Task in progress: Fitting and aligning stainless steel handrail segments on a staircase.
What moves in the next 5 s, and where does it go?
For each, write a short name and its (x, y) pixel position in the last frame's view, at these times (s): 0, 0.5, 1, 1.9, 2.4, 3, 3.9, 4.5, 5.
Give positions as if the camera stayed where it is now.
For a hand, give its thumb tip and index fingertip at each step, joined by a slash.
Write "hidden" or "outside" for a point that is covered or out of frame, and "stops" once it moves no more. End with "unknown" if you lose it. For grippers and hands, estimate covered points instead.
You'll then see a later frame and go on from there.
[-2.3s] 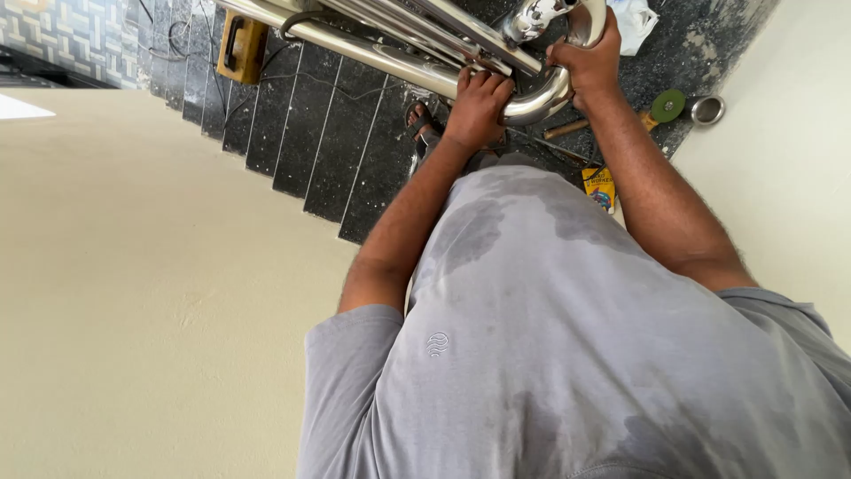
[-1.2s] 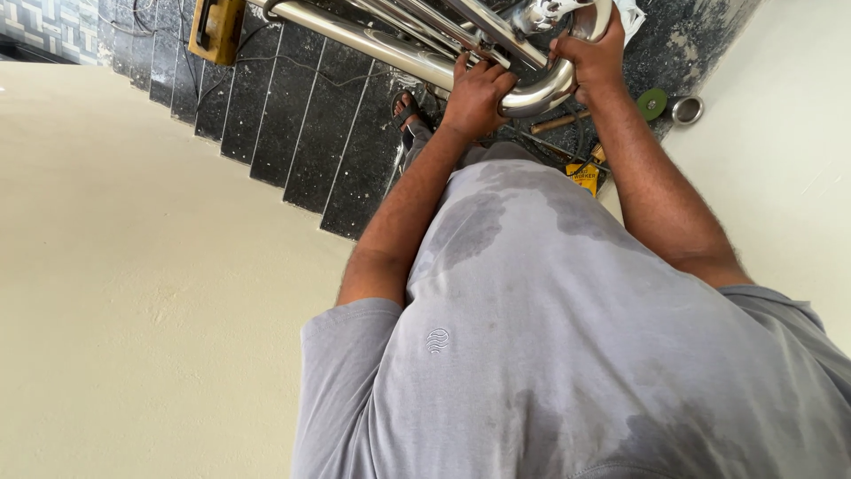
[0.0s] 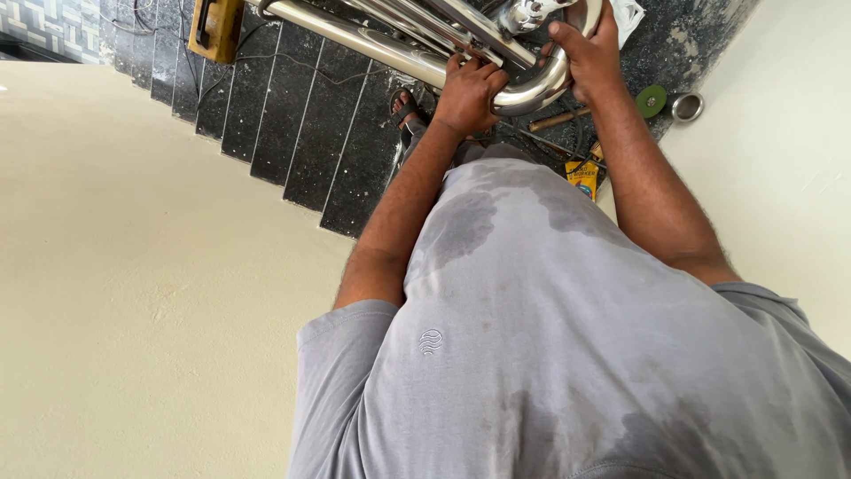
long steel handrail tube with curved end: (590, 13) (588, 9) (571, 15) (550, 5) outside (548, 6) (548, 8) (562, 47) (606, 68)
short steel elbow piece: (532, 92) (529, 91) (521, 88) (520, 75) (511, 72) (512, 79) (499, 80) (489, 82) (479, 82)
left hand: (497, 112)/(505, 78) (492, 106)/(499, 78) (491, 111)/(497, 75) (504, 111)/(506, 62) (493, 100)/(499, 55) (493, 105)/(499, 65) (482, 104)/(488, 63) (470, 107)/(477, 67) (460, 110)/(466, 70)
right hand: (552, 25)/outside (544, 27)/outside (537, 27)/(554, 7) (528, 11)/outside (524, 7)/outside (528, 11)/outside (535, 9)/(536, 1) (562, 15)/(557, 15) unknown

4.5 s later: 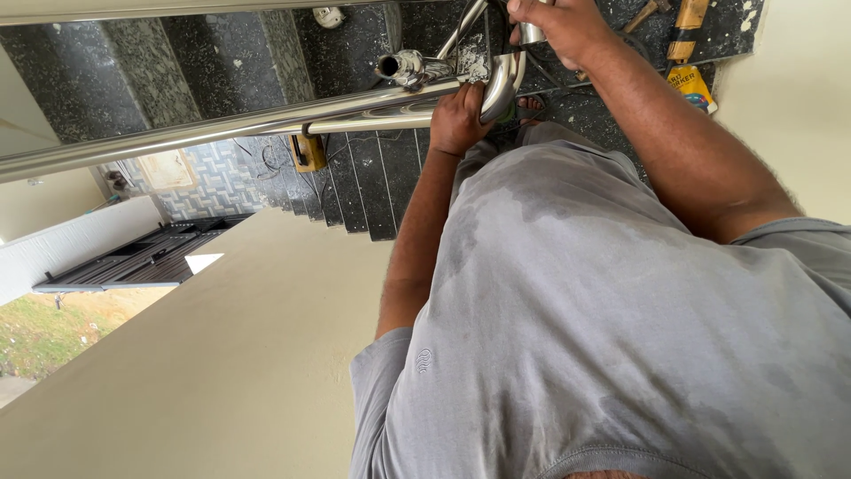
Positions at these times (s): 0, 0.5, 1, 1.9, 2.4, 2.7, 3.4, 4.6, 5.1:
long steel handrail tube with curved end: (529, 29) (573, 26) (629, 22) (318, 29) (280, 25) (278, 35) (295, 56) (307, 76) (307, 77)
short steel elbow piece: (499, 88) (491, 93) (489, 96) (483, 98) (485, 106) (486, 111) (489, 122) (490, 118) (496, 114)
left hand: (493, 117)/(480, 83) (487, 124)/(471, 91) (483, 127)/(468, 92) (477, 130)/(466, 97) (487, 113)/(483, 90) (489, 110)/(479, 86) (494, 118)/(481, 109) (509, 114)/(501, 89) (511, 118)/(499, 81)

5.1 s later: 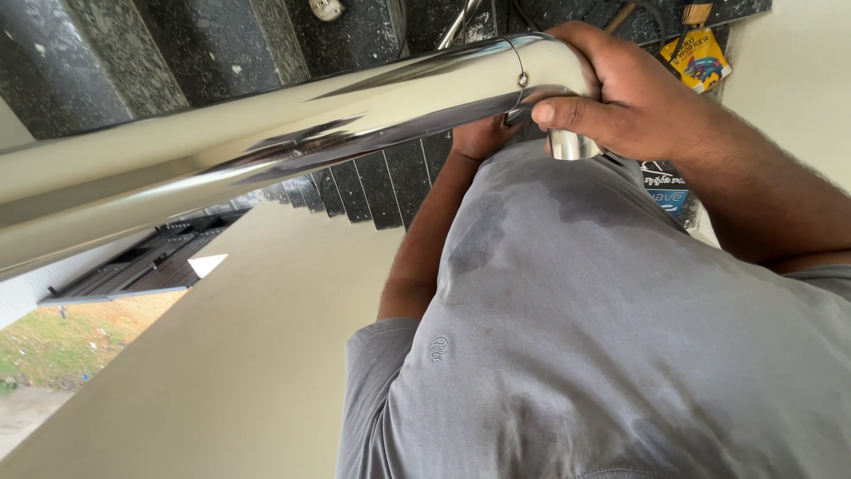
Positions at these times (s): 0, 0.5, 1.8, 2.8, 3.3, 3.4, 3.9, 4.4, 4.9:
long steel handrail tube with curved end: (326, 120) (314, 123) outside (470, 20) (464, 23) (465, 21) (466, 14) (478, 2) outside
short steel elbow piece: (513, 117) (514, 105) (512, 76) (518, 65) (512, 66) (510, 66) (513, 70) (514, 66) (512, 58)
left hand: (528, 121)/(519, 82) (530, 115)/(513, 88) (501, 97)/(511, 55) (506, 86)/(515, 44) (503, 87)/(512, 43) (502, 85)/(512, 44) (503, 87)/(513, 54) (513, 93)/(512, 46) (510, 94)/(509, 46)
right hand: (543, 118)/(535, 53) (533, 96)/(518, 32) (494, 35)/outside (487, 72)/outside (483, 73)/outside (482, 70)/outside (478, 64)/outside (488, 53)/outside (494, 49)/outside

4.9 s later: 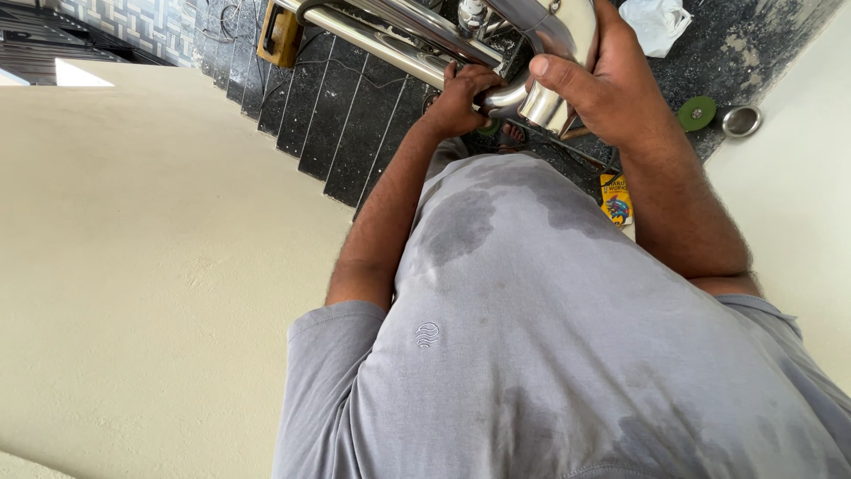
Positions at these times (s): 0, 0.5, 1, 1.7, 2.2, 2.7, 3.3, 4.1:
long steel handrail tube with curved end: (553, 27) (557, 29) (557, 31) outside outside outside outside outside
short steel elbow piece: (503, 97) (501, 97) (498, 98) hidden hidden (466, 88) (498, 82) (504, 88)
left hand: (488, 126)/(504, 86) (488, 126)/(503, 80) (485, 128)/(501, 83) (471, 99)/(472, 70) (475, 97)/(481, 54) (470, 112)/(485, 69) (477, 111)/(486, 66) (474, 59)/(490, 62)
right hand: (541, 71)/(554, 9) (541, 67)/outside (541, 69)/(556, 0) (512, 32)/(491, 6) (500, 26)/(488, 1) (518, 27)/outside (550, 18)/outside outside

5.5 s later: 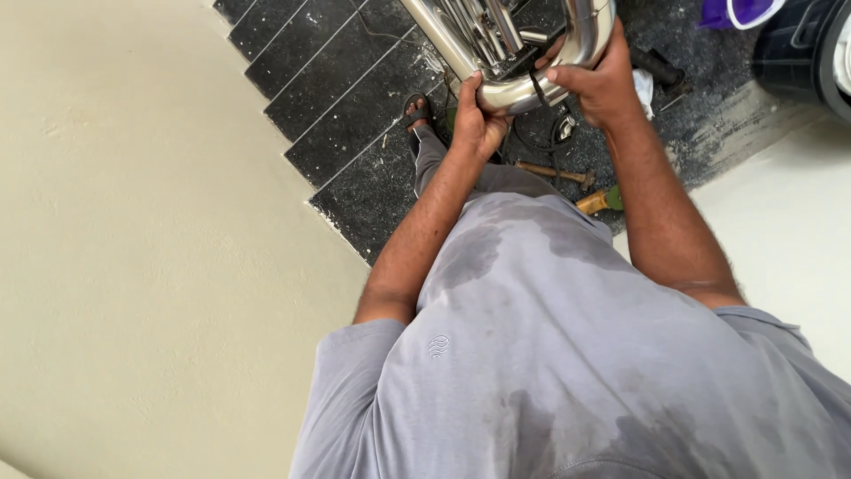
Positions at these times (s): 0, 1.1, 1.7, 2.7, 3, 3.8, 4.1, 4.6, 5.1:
long steel handrail tube with curved end: (589, 29) (576, 22) (572, 22) (573, 21) (573, 24) (564, 26) (566, 27) (554, 44) (554, 37)
short steel elbow piece: (507, 96) (502, 92) (500, 98) (503, 91) (502, 92) (504, 88) (503, 86) (498, 86) (486, 76)
left hand: (473, 73)/(491, 75) (464, 79)/(487, 79) (458, 91)/(482, 78) (472, 92)/(482, 64) (470, 90)/(476, 63) (471, 94)/(474, 61) (473, 87)/(474, 64) (467, 87)/(466, 67) (457, 88)/(440, 56)
right hand: (548, 71)/(581, 5) (530, 95)/outside (532, 104)/outside (532, 100)/outside (532, 95)/outside (539, 75)/(539, 28) (531, 71)/(539, 21) (524, 76)/(527, 34) (525, 70)/(531, 25)

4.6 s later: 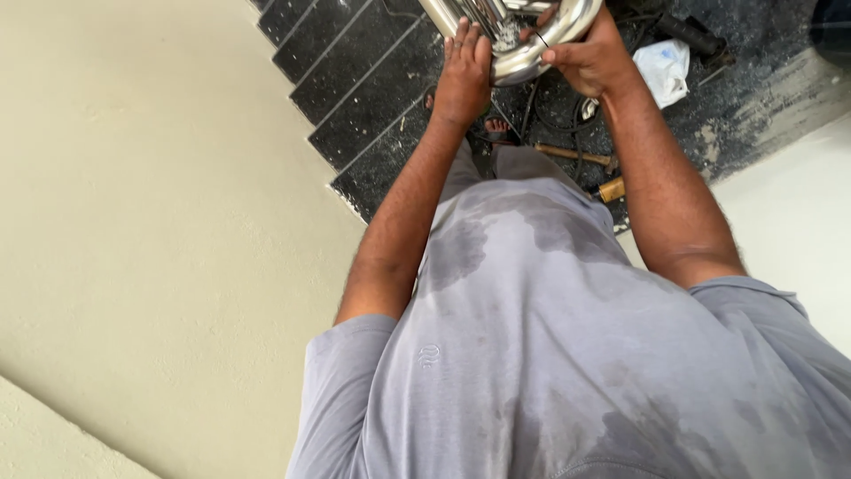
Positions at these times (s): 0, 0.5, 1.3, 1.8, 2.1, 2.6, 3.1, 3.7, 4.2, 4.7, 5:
long steel handrail tube with curved end: (574, 16) (575, 8) (564, 2) (564, 2) (561, 3) outside outside outside outside outside outside
short steel elbow piece: (516, 64) (504, 52) (501, 54) (499, 55) (496, 55) (499, 52) (484, 37) (484, 37) (484, 37) (502, 37) (498, 41)
left hand: (484, 65)/(483, 44) (473, 65)/(457, 31) (458, 34)/(468, 50) (454, 37)/(465, 49) (453, 38)/(468, 49) (450, 41)/(466, 56) (556, 473)/(656, 390) outside/(655, 436) (459, 125)/(437, 117) (474, 36)/outside (466, 58)/(466, 12)
right hand: (540, 51)/(547, 5) (542, 44)/outside (532, 46)/(531, 5) (531, 46)/(532, 2) (530, 46)/outside (537, 42)/(538, 0) (537, 11)/outside (527, 2)/outside (530, 15)/outside (527, 22)/outside (546, 4)/outside

